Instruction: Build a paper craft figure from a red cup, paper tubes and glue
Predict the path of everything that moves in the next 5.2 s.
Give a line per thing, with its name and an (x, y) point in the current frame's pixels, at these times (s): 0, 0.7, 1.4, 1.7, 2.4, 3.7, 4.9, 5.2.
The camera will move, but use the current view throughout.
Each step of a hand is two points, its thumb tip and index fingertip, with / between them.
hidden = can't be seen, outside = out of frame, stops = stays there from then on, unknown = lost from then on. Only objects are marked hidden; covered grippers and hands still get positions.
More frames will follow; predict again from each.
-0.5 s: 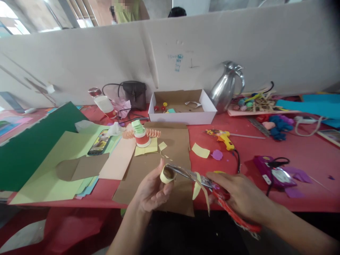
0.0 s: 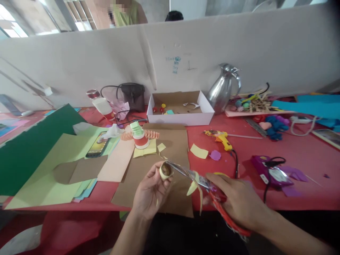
scissors with red and yellow handles: (205, 184) (205, 186) (207, 185) (206, 184) (210, 185) (203, 186) (190, 169) (190, 167)
small yellow paper tube: (166, 171) (163, 171) (168, 178) (168, 170) (168, 172) (164, 175) (153, 166) (153, 163)
left hand: (162, 170)/(164, 165) (159, 166)/(163, 169) (166, 168)/(169, 178) (164, 169)/(168, 169) (163, 171)/(167, 171) (164, 171)/(164, 177) (151, 169)/(152, 160) (156, 170)/(153, 158)
right hand: (207, 193)/(204, 178) (216, 193)/(207, 181) (214, 192)/(207, 180) (216, 190)/(207, 179) (219, 190)/(208, 180) (200, 193)/(203, 182) (195, 173)/(190, 164) (197, 167)/(188, 161)

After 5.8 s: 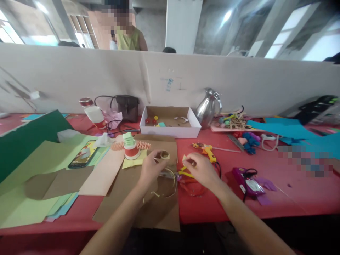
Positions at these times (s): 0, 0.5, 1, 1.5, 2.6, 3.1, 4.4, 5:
scissors with red and yellow handles: (182, 178) (182, 178) (182, 178) (182, 178) (182, 178) (180, 177) (181, 193) (182, 195)
small yellow paper tube: (165, 156) (159, 154) (163, 151) (163, 151) (157, 167) (143, 172) (140, 176) (140, 177)
left hand: (169, 159)/(166, 153) (160, 159)/(162, 152) (136, 163)/(135, 166) (130, 157)/(121, 155) (161, 173)/(157, 162) (136, 172)/(139, 165) (142, 181)/(135, 176) (138, 181)/(132, 175)
right hand: (185, 159)/(185, 161) (173, 155)/(172, 149) (201, 152)/(203, 148) (197, 149)/(197, 147) (178, 156)/(178, 160) (198, 185)/(185, 174) (183, 210)/(178, 189) (184, 210)/(182, 187)

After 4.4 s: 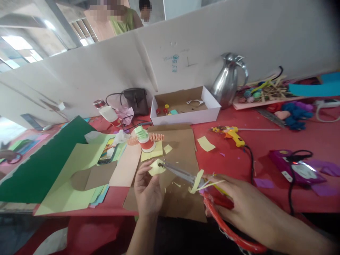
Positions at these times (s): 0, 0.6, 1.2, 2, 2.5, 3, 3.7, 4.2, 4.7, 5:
scissors with red and yellow handles: (203, 184) (204, 186) (205, 183) (210, 186) (211, 186) (211, 182) (215, 185) (215, 187) (214, 186) (213, 184)
small yellow paper tube: (157, 168) (157, 169) (161, 169) (163, 173) (166, 172) stops
left hand: (158, 174)/(151, 169) (154, 174)/(148, 168) (156, 173)/(152, 166) (157, 175)/(156, 168) (160, 172)/(161, 167) (162, 171)/(162, 166) (164, 168)/(165, 165) (166, 169)/(167, 167) (161, 165)/(165, 165) (164, 166)/(167, 168)
right hand: (207, 202)/(198, 180) (208, 202)/(203, 178) (210, 193)/(205, 173) (213, 198)/(206, 176) (212, 202)/(212, 186) (213, 196)/(209, 171) (218, 196)/(215, 182) (218, 198)/(216, 185) (218, 197)/(212, 182) (213, 197)/(213, 186)

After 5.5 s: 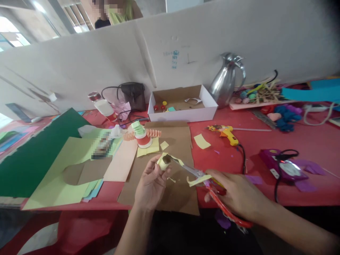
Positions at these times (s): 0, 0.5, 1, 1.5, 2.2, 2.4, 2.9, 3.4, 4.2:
small yellow paper tube: (164, 161) (162, 161) (161, 160) (157, 159) (164, 163) (163, 164) (165, 169) (161, 171) (162, 171)
left hand: (160, 165)/(159, 158) (159, 162)/(160, 159) (156, 160)/(158, 157) (153, 159)/(155, 156) (159, 163)/(162, 161) (158, 162)/(161, 162) (164, 165)/(167, 169) (161, 166)/(163, 172) (165, 167)/(169, 175)
right hand: (207, 191)/(205, 176) (207, 188)/(206, 173) (205, 190)/(204, 175) (204, 190)/(203, 174) (208, 188)/(201, 177) (206, 193)/(204, 183) (208, 185)/(203, 175) (205, 192)/(205, 176) (204, 188)/(204, 172)

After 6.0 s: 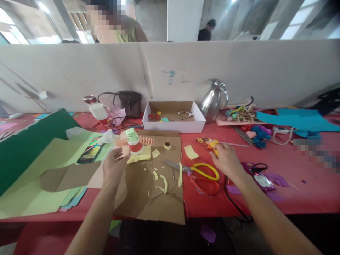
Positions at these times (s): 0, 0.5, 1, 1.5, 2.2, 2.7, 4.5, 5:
red cup figure with folded paper springs: (135, 145) (133, 146) (131, 134) (144, 144) (147, 145) (149, 148) (144, 147) (142, 149)
yellow hot glue gun: (213, 145) (213, 145) (217, 132) (201, 141) (191, 149) (191, 150) (205, 143) (213, 148)
left hand: (130, 154)/(123, 149) (138, 149)/(131, 137) (126, 134)/(125, 142) (132, 142)/(145, 146) (132, 143)/(146, 146) (134, 144)/(147, 147) (128, 144)/(142, 145) (127, 148)/(137, 149)
right hand: (213, 152)/(214, 150) (214, 151)/(217, 149) (212, 142)/(215, 137) (198, 154)/(197, 156) (191, 159)/(183, 163) (190, 161)/(190, 171) (203, 150)/(198, 154) (210, 145)/(210, 145)

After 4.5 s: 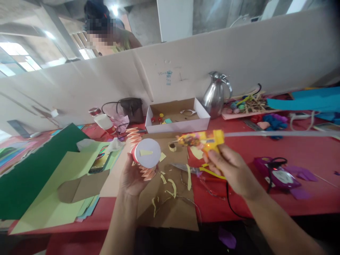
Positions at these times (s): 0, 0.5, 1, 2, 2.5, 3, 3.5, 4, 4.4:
small yellow paper tube: (173, 147) (173, 147) (173, 147) (173, 147) (170, 144) (163, 148) (162, 148) (160, 145) (171, 143)
red cup figure with folded paper springs: (145, 154) (145, 155) (144, 156) (163, 139) (142, 143) (143, 148) (143, 148) (143, 144) (156, 139)
yellow hot glue gun: (209, 142) (221, 145) stops
left hand: (132, 151)/(146, 150) (131, 155)/(141, 155) (138, 160)/(144, 157) (160, 141)/(154, 140) (130, 140)/(139, 143) (135, 147)/(141, 145) (138, 149)/(141, 143) (141, 145)/(136, 152) (154, 140)/(149, 138)
right hand: (208, 150)/(204, 155) (216, 143)/(217, 142) (162, 161)/(162, 160) (198, 151)/(194, 150) (170, 150)/(171, 144) (167, 153)/(163, 142) (163, 154)/(159, 142) (162, 150)/(159, 141) (167, 147)/(165, 139)

